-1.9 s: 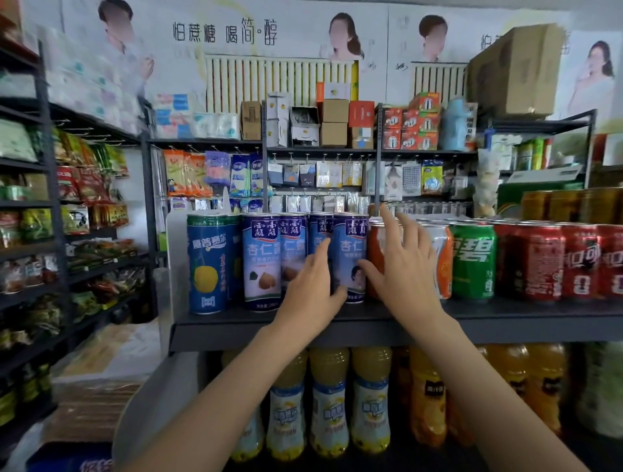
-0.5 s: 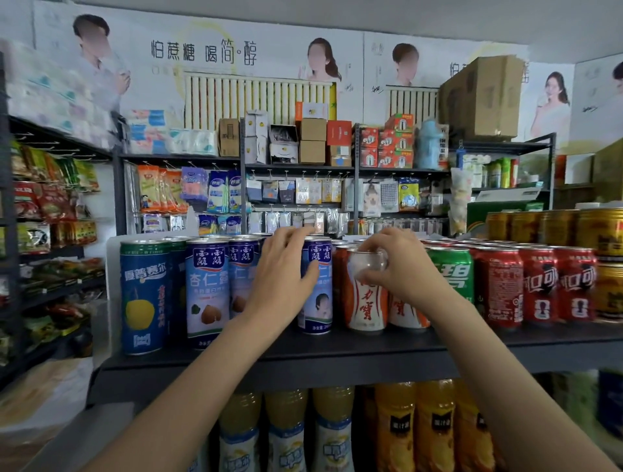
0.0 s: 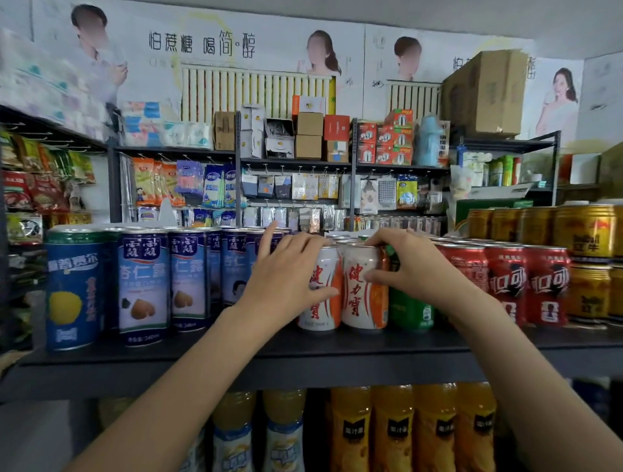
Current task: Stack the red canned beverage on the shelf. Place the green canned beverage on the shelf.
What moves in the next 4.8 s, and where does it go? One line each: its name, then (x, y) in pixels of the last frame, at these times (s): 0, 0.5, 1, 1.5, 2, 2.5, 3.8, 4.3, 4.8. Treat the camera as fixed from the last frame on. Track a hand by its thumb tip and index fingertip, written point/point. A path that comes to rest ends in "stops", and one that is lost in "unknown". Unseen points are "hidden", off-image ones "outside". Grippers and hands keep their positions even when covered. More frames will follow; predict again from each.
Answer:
left hand: (347, 284)/(336, 231) (339, 284)/(325, 241) (346, 295)/(322, 241) (267, 261)/(264, 203) (250, 264)/(255, 220) (253, 259)/(262, 227) (216, 299)/(221, 277) (249, 282)/(259, 242) (243, 297)/(255, 264)
right hand: (359, 273)/(361, 247) (355, 277)/(372, 250) (343, 292)/(347, 240) (280, 261)/(274, 211) (277, 212)/(271, 213) (283, 231)/(273, 222) (255, 304)/(255, 279) (258, 297)/(254, 275) (261, 304)/(264, 273)

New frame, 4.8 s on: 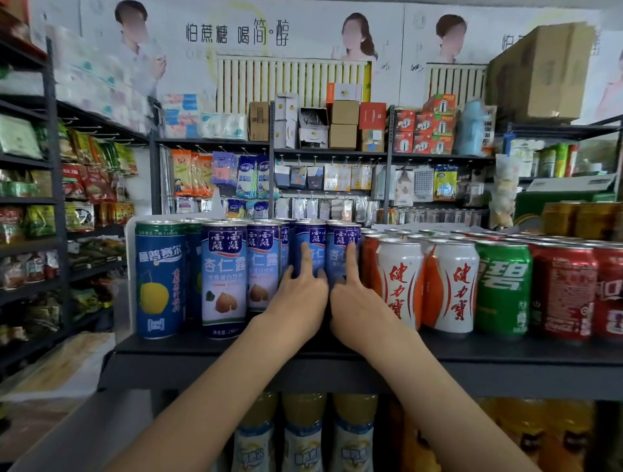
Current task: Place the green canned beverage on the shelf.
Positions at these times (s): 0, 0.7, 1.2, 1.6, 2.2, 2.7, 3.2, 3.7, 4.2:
blue almond milk can: (224, 279) (224, 279) (223, 282) (262, 283) (310, 276) stops
blue almond milk can: (263, 270) (263, 270) (263, 274) (328, 280) (348, 276) stops
left hand: (313, 293)/(322, 258) (312, 298)/(325, 260) (241, 283)/(219, 217) (286, 290)/(260, 214) (321, 303)/(299, 223) (324, 305)/(297, 220) (325, 296)/(301, 220) (307, 287)/(271, 210) (325, 293)/(292, 218)
right hand: (333, 301)/(331, 268) (334, 304)/(329, 267) (249, 271)/(254, 212) (316, 277)/(316, 219) (346, 288)/(355, 216) (358, 306)/(357, 230) (359, 310)/(365, 235) (332, 278)/(347, 209) (359, 226)/(357, 221)

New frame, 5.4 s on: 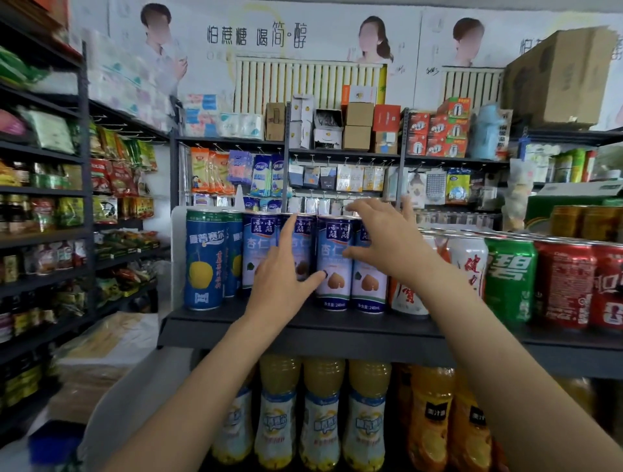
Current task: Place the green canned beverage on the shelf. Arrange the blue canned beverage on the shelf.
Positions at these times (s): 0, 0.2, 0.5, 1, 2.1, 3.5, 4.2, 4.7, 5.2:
blue almond milk can: (260, 255) (262, 255) (260, 255) (269, 256) (291, 259) (277, 263) (279, 263) (308, 267) (309, 268)
left hand: (326, 267)/(294, 206) (289, 262)/(266, 209) (278, 278)/(278, 243) (289, 267)/(282, 233) (296, 270)/(298, 254) (266, 208)/(274, 214) (224, 202)/(247, 197) (264, 233)/(276, 211) (278, 225)/(287, 203)
right hand: (339, 246)/(345, 201) (302, 242)/(302, 208) (307, 212)/(301, 219) (301, 214)/(302, 215) (304, 229)/(302, 214) (306, 214)/(317, 213) (260, 245)/(279, 216) (290, 250)/(307, 219) (302, 251)/(313, 220)

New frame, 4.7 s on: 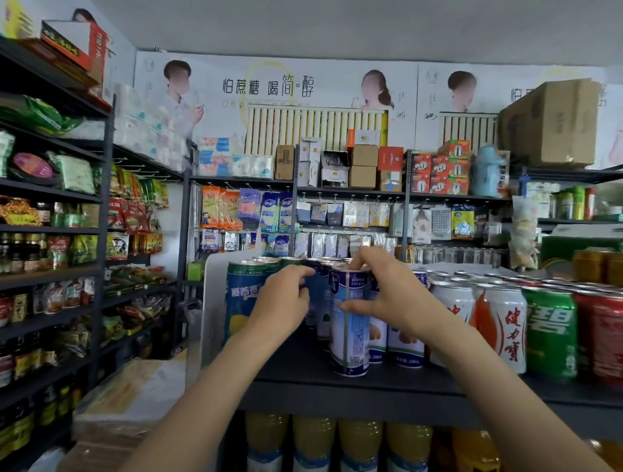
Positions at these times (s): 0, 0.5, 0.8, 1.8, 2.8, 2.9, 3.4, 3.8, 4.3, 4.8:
blue almond milk can: (350, 321) (351, 320) (351, 321) (335, 314) (332, 313) (333, 313) (338, 314) (333, 314) stops
left hand: (302, 284)/(312, 262) (310, 273)/(316, 251) (322, 289)/(327, 253) (334, 316)/(327, 255) (345, 333)/(323, 297) (350, 333)/(323, 297) (349, 317)/(318, 271) (245, 290)/(233, 244) (266, 291)/(256, 263) (268, 290)/(256, 266)
right hand: (334, 304)/(350, 274) (344, 304)/(353, 273) (345, 305)/(356, 272) (329, 301)/(337, 269) (369, 272)/(366, 268) (371, 274)/(368, 270) (396, 279)/(392, 251) (301, 269)/(284, 242) (297, 254)/(288, 247) (299, 252)/(293, 250)

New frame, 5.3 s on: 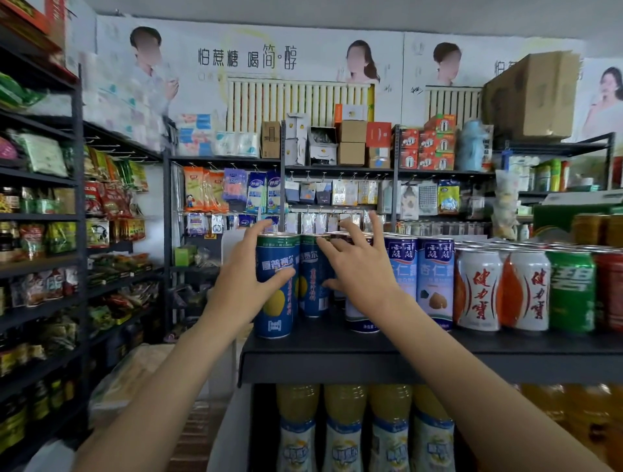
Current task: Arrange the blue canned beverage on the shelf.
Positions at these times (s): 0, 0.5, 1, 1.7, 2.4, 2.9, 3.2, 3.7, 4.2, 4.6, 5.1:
white and orange Jianlibao can: (478, 290) (478, 290) (478, 290) (478, 290) (478, 290) (478, 290) (474, 287) (483, 289) (479, 291) (470, 292) (459, 293)
white and orange Jianlibao can: (526, 291) (526, 291) (526, 291) (526, 291) (526, 291) (526, 291) (526, 291) (527, 288) (529, 291) (515, 292) (510, 292)
blue and green pear drink can: (276, 286) (320, 283) (316, 282) (317, 280) (316, 281) (310, 282) stops
left hand: (296, 267)/(274, 216) (333, 287)/(309, 221) (295, 299)/(258, 267) (297, 325)/(263, 291) (293, 316)/(256, 286) (375, 263)/(366, 228) (463, 291)/(447, 258) (507, 292)/(482, 231) (512, 292)/(478, 238) (532, 276)/(467, 266) (499, 273)/(468, 241)
right hand: (322, 278)/(319, 232) (306, 320)/(329, 268) (310, 312)/(338, 305) (308, 312)/(333, 315) (310, 314)/(334, 318) (447, 287)/(456, 274) (473, 306)/(506, 303) (524, 312)/(561, 244) (538, 281)/(545, 245) (521, 280)/(500, 238) (507, 288)/(481, 244)

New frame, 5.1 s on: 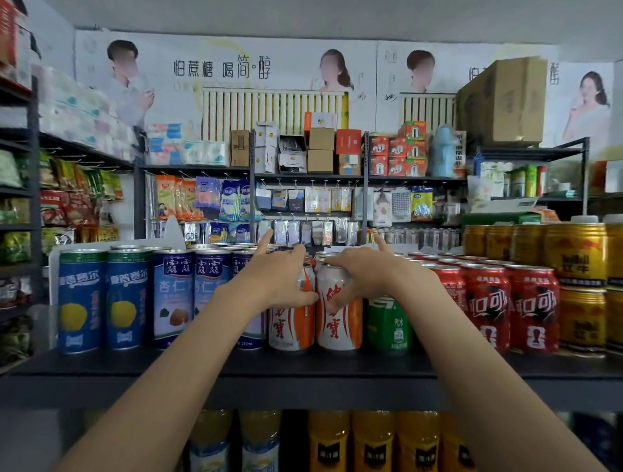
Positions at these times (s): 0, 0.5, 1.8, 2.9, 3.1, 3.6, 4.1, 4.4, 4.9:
left hand: (321, 289)/(304, 255) (333, 290)/(318, 238) (365, 322)/(356, 249) (380, 289)/(366, 240) (390, 304)/(387, 250) (397, 291)/(389, 244) (401, 285)/(398, 249) stops
right hand: (320, 305)/(320, 258) (316, 304)/(326, 242) (398, 318)/(396, 255) (390, 300)/(401, 254) (392, 299)/(397, 260) (462, 266)/(460, 243) (414, 285)/(443, 257) (448, 284)/(442, 262) (438, 299)/(438, 269)

